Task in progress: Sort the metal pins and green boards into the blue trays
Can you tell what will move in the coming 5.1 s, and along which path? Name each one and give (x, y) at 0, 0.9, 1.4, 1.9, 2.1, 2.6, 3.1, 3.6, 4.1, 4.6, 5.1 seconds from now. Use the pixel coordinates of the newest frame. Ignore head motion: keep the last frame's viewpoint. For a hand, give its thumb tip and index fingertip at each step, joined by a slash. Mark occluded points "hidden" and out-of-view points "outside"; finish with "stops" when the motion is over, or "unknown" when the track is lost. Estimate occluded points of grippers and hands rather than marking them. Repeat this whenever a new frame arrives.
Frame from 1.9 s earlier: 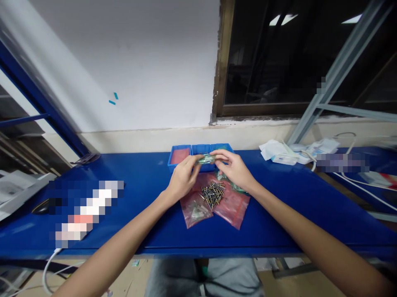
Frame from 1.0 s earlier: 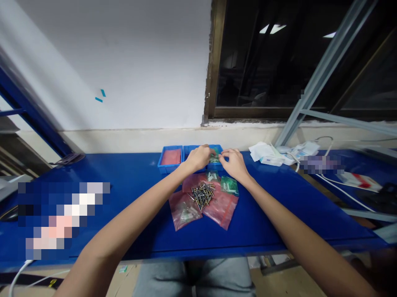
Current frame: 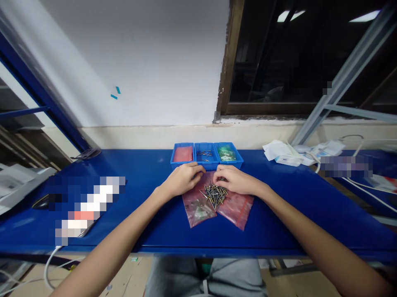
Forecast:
thin metal pin: hidden (209, 173) (207, 174) (207, 174) (209, 171) (204, 169) (207, 167) (207, 171) (208, 170) (206, 151) hidden
left hand: (200, 174)/(205, 175) (206, 175)/(207, 176) (207, 177)/(207, 178) (206, 175)/(205, 174) (206, 173)/(208, 170) (204, 171)/(205, 170) (206, 169)/(207, 166) (203, 175)/(204, 174) (206, 175)/(208, 174) (191, 165)/(196, 162) (196, 177)/(199, 175)
right hand: (217, 182)/(216, 186) (213, 174)/(210, 177) (209, 174)/(210, 180) (211, 175)/(209, 179) (210, 174)/(209, 179) (207, 174)/(204, 175) (209, 170)/(207, 172) (211, 175)/(210, 179) (210, 172)/(208, 174) (213, 153)/(211, 154) (215, 174)/(214, 177)

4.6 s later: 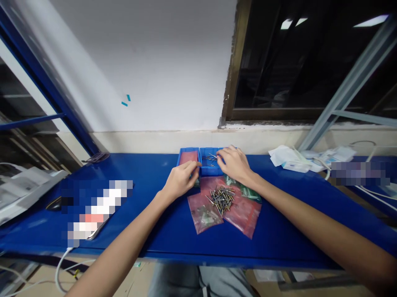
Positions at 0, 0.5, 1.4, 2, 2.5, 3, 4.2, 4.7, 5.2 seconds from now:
small bagged green board: (230, 180) (229, 180) (226, 180) (222, 180) (218, 180) (214, 170) (216, 165) (215, 168) (213, 173)
left hand: (198, 170)/(202, 167) (202, 181)/(205, 180) (205, 180)/(210, 176) (210, 181)/(214, 178) (218, 190)/(223, 166) (211, 174)/(213, 168) (213, 174)/(215, 170) (209, 169)/(209, 161) (208, 172)/(214, 170)
right hand: (218, 158)/(216, 159) (221, 180)/(220, 182) (226, 183)/(219, 177) (229, 171)/(226, 171) (221, 170)/(222, 170) (216, 172)/(214, 173) (220, 168)/(222, 167) (219, 170)/(221, 172) (218, 173)/(218, 173)

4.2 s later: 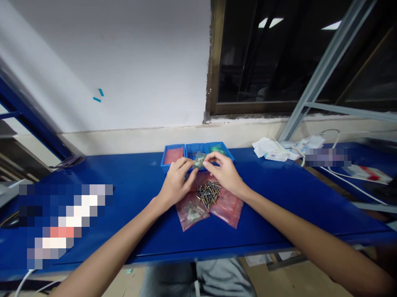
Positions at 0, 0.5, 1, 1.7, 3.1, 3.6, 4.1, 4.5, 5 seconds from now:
small bagged green board: (200, 160) (199, 163) (197, 168) (216, 151) stops
left hand: (197, 169)/(200, 165) (194, 164)/(193, 156) (192, 167)/(198, 165) (203, 152)/(209, 148) (185, 175)/(191, 172) (186, 176)/(191, 175) (185, 176)/(190, 174) (185, 175)/(189, 174) (183, 174)/(187, 175)
right hand: (204, 162)/(206, 162) (203, 165)/(206, 167) (201, 168)/(202, 167) (218, 146)/(218, 145) unknown

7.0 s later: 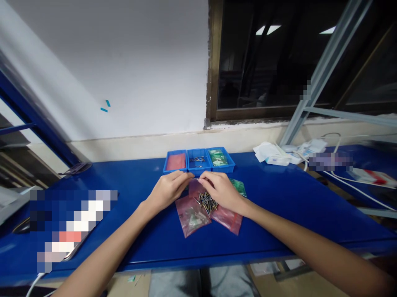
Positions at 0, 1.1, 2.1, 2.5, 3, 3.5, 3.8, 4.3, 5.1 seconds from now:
thin metal pin: (197, 178) (195, 184) (198, 180) (197, 182) (198, 180) (198, 178) (201, 179) (197, 160) hidden
left hand: (190, 181)/(194, 178) (188, 178)/(193, 168) (193, 186)/(198, 183) (193, 185)/(196, 183) (195, 184)/(197, 180) (194, 184)/(198, 181) (197, 186)/(201, 185) (186, 177)/(195, 174) (186, 177)/(191, 175)
right hand: (201, 180)/(200, 185) (197, 184)/(196, 188) (202, 184)/(207, 194) (196, 186)/(200, 192) (199, 183)/(199, 188) (201, 181)/(198, 182) (203, 184)/(196, 179) (203, 159)/(200, 157) (209, 184)/(209, 188)

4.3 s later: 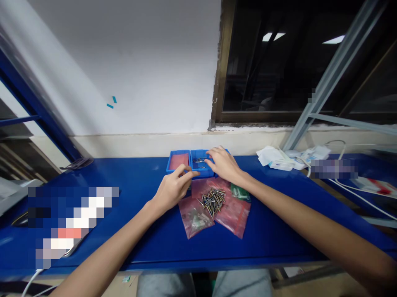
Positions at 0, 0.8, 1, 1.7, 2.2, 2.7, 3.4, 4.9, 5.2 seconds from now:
small bagged green board: (188, 192) (188, 192) (188, 192) (187, 185) (200, 177) (211, 175) (210, 176) (213, 172) (214, 173)
left hand: (191, 177)/(199, 174) (190, 177)/(195, 175) (187, 176)/(190, 175) (188, 186)/(189, 187) (189, 172)/(190, 172) (202, 177)/(207, 173) (202, 181)/(208, 176) (207, 178)/(207, 176) (208, 180)/(208, 171)
right hand: (207, 160)/(205, 158) (213, 185)/(213, 189) (212, 185)/(212, 189) (212, 183)/(211, 189) (209, 183)/(205, 175) (211, 174)/(214, 179) (212, 174)/(213, 185) (216, 171)/(214, 172) (215, 171)/(216, 176)

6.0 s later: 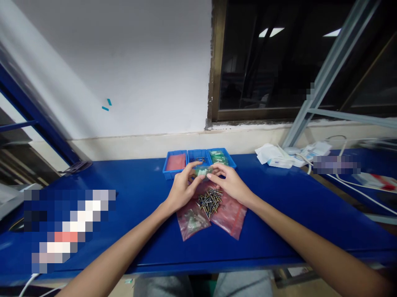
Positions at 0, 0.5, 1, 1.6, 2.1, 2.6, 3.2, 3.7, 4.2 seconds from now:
small bagged green board: (202, 172) (212, 167) (225, 155) (234, 154) (227, 153) (219, 157) stops
left hand: (203, 176)/(204, 166) (208, 168)/(206, 162) (217, 154)/(218, 154) (220, 161)/(222, 159) (219, 161)/(219, 156) (216, 159)/(218, 158) (212, 156)/(215, 154) (194, 192)/(191, 190) (190, 209)/(184, 202)
right hand: (207, 175)/(208, 174) (214, 165)/(216, 162) (230, 155)/(233, 148) (239, 154)/(233, 150) (233, 153)/(229, 150) (225, 162)/(222, 163) (224, 160)/(221, 160) (208, 187)/(204, 191) (199, 209)/(193, 210)

